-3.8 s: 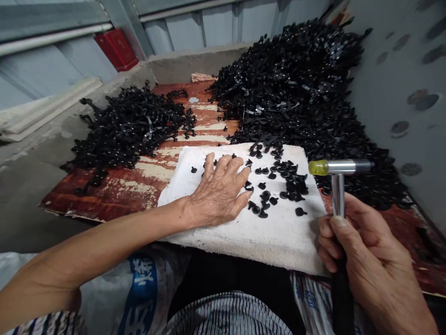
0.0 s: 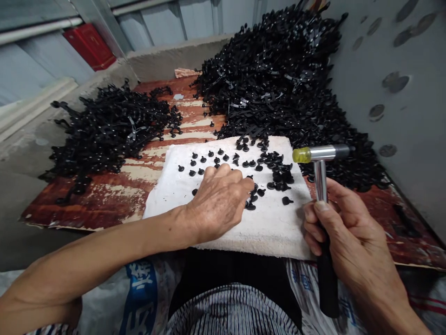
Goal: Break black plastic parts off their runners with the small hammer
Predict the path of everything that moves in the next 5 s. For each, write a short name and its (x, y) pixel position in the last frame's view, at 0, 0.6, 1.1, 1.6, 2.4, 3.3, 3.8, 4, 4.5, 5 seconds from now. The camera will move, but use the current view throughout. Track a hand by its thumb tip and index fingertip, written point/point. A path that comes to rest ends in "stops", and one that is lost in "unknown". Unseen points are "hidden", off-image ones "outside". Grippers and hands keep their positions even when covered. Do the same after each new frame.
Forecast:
small hammer with yellow and black tips: (321, 193) (325, 191) (326, 192) (329, 193) (274, 249) (244, 219) (246, 218) stops
black plastic scissor linkage: hidden (254, 152) (254, 222) hidden hidden (175, 207) stops
left hand: (242, 194)/(241, 201) (248, 178)/(254, 187) (249, 128)/(251, 126) (243, 116)/(245, 117) (219, 306)/(221, 298) (185, 196)/(177, 209) (184, 196)/(177, 210) (185, 196)/(177, 210) (186, 196)/(178, 210) (185, 196)/(179, 207)
right hand: (311, 197)/(310, 180) (318, 197)/(317, 179) (323, 196)/(316, 182) (325, 196)/(316, 182) (240, 259)/(248, 258) (232, 231)/(235, 213) (234, 229)/(237, 213) stops

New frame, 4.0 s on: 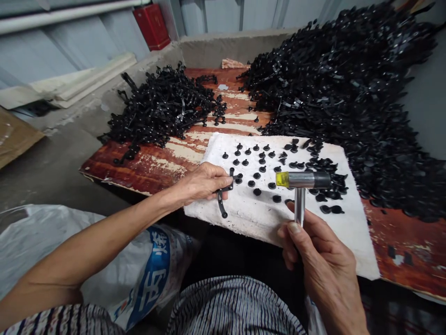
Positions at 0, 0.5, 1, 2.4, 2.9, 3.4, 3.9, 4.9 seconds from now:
small hammer with yellow and black tips: (300, 213) (299, 212) (300, 212) (265, 185) (259, 185) (256, 185) (265, 180) (325, 202)
black plastic scissor linkage: (224, 189) (224, 189) (224, 188) (222, 186) (221, 186) (221, 187) (242, 204) (236, 181)
left hand: (232, 180)/(227, 191) (231, 180)/(226, 191) (231, 180)/(227, 189) (231, 180)/(226, 188) (231, 181)/(224, 189) (229, 182)/(223, 189) (246, 195)/(241, 190) (244, 178)/(238, 178)
right hand: (289, 220)/(285, 208) (288, 220)/(285, 208) (289, 219)/(285, 206) (282, 209)/(261, 175) (279, 210)/(259, 178) (271, 208)/(254, 179) (257, 192)/(263, 200) (311, 208)/(308, 208)

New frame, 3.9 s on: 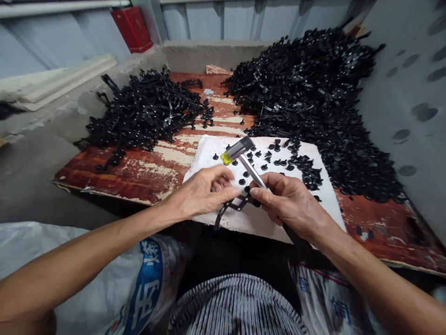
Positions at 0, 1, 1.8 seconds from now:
small hammer with yellow and black tips: (256, 178) (306, 193) (304, 193)
black plastic scissor linkage: (236, 201) (228, 181) (229, 181)
left hand: (240, 193)/(234, 189) (236, 177)/(230, 177) (236, 177)/(231, 179)
right hand: (249, 189)/(255, 196) (296, 199)/(293, 200) (292, 200)/(290, 202)

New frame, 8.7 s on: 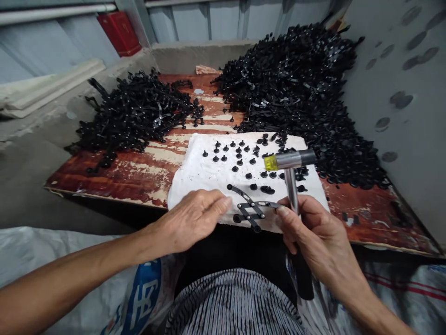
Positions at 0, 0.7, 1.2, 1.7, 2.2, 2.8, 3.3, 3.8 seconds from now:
small hammer with yellow and black tips: (293, 195) (312, 193) (312, 192) (312, 192) (311, 192) (313, 192) (311, 193) (299, 191)
black plastic scissor linkage: (251, 208) (240, 197) (242, 196) (242, 196) (241, 195) stops
left hand: (233, 198)/(222, 217) (252, 193)/(243, 205) (252, 192)/(244, 204) (254, 193)/(242, 203) (254, 192)/(240, 202) (255, 193)/(241, 202) (253, 192)/(240, 201) (250, 192)/(239, 200)
right hand: (277, 204)/(280, 210) (305, 202)/(302, 207) (304, 201)/(300, 206) (306, 202)/(302, 207) (307, 202)/(303, 209) (306, 201)/(302, 208) (306, 201)/(301, 208) (302, 205)/(292, 181)

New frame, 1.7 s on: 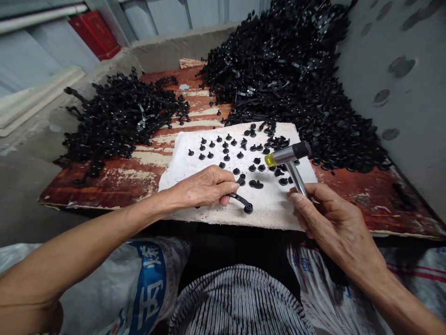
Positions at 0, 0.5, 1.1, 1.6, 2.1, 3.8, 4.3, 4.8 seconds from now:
small hammer with yellow and black tips: (299, 183) (299, 183) (300, 184) (298, 184) (285, 184) hidden hidden (315, 167)
left hand: (239, 190)/(226, 202) (238, 190)/(225, 202) (239, 190)/(225, 201) (237, 189)/(223, 200) (235, 189)/(222, 199) (106, 93)/(100, 91) (244, 113)/(240, 111) (225, 103)/(225, 94)
right hand: (293, 195)/(291, 200) (293, 195)/(292, 202) (293, 194)/(291, 201) (292, 194)/(290, 201) (288, 199)/(276, 174) unknown

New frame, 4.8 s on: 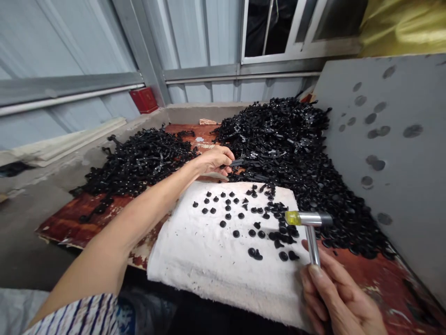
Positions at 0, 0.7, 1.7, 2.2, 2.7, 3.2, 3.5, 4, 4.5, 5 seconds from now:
small hammer with yellow and black tips: (314, 253) (304, 288) (298, 289) (298, 288) (307, 311) (308, 301) (306, 301) (306, 300) (306, 301) (303, 291)
black plastic scissor linkage: (233, 165) (252, 310) (253, 277) (232, 266) (237, 264) (239, 264) (238, 264) (239, 264) (236, 262) (234, 262)
left hand: (232, 166)/(234, 160) (251, 315)/(256, 299) (251, 277)/(247, 294) (234, 261)/(232, 280) (245, 258)/(239, 275) (248, 255)/(242, 275) (248, 255)/(241, 274) (250, 254)/(243, 276) (247, 252)/(241, 276) (245, 255)/(238, 272)
right hand: (305, 260)/(298, 244) (278, 297)/(276, 296) (268, 296)/(274, 298) (300, 309)/(286, 270) outside/(298, 290) (308, 322)/(297, 280) (307, 321)/(295, 279) (306, 321)/(295, 281) (306, 321)/(295, 280) (312, 316)/(297, 271)

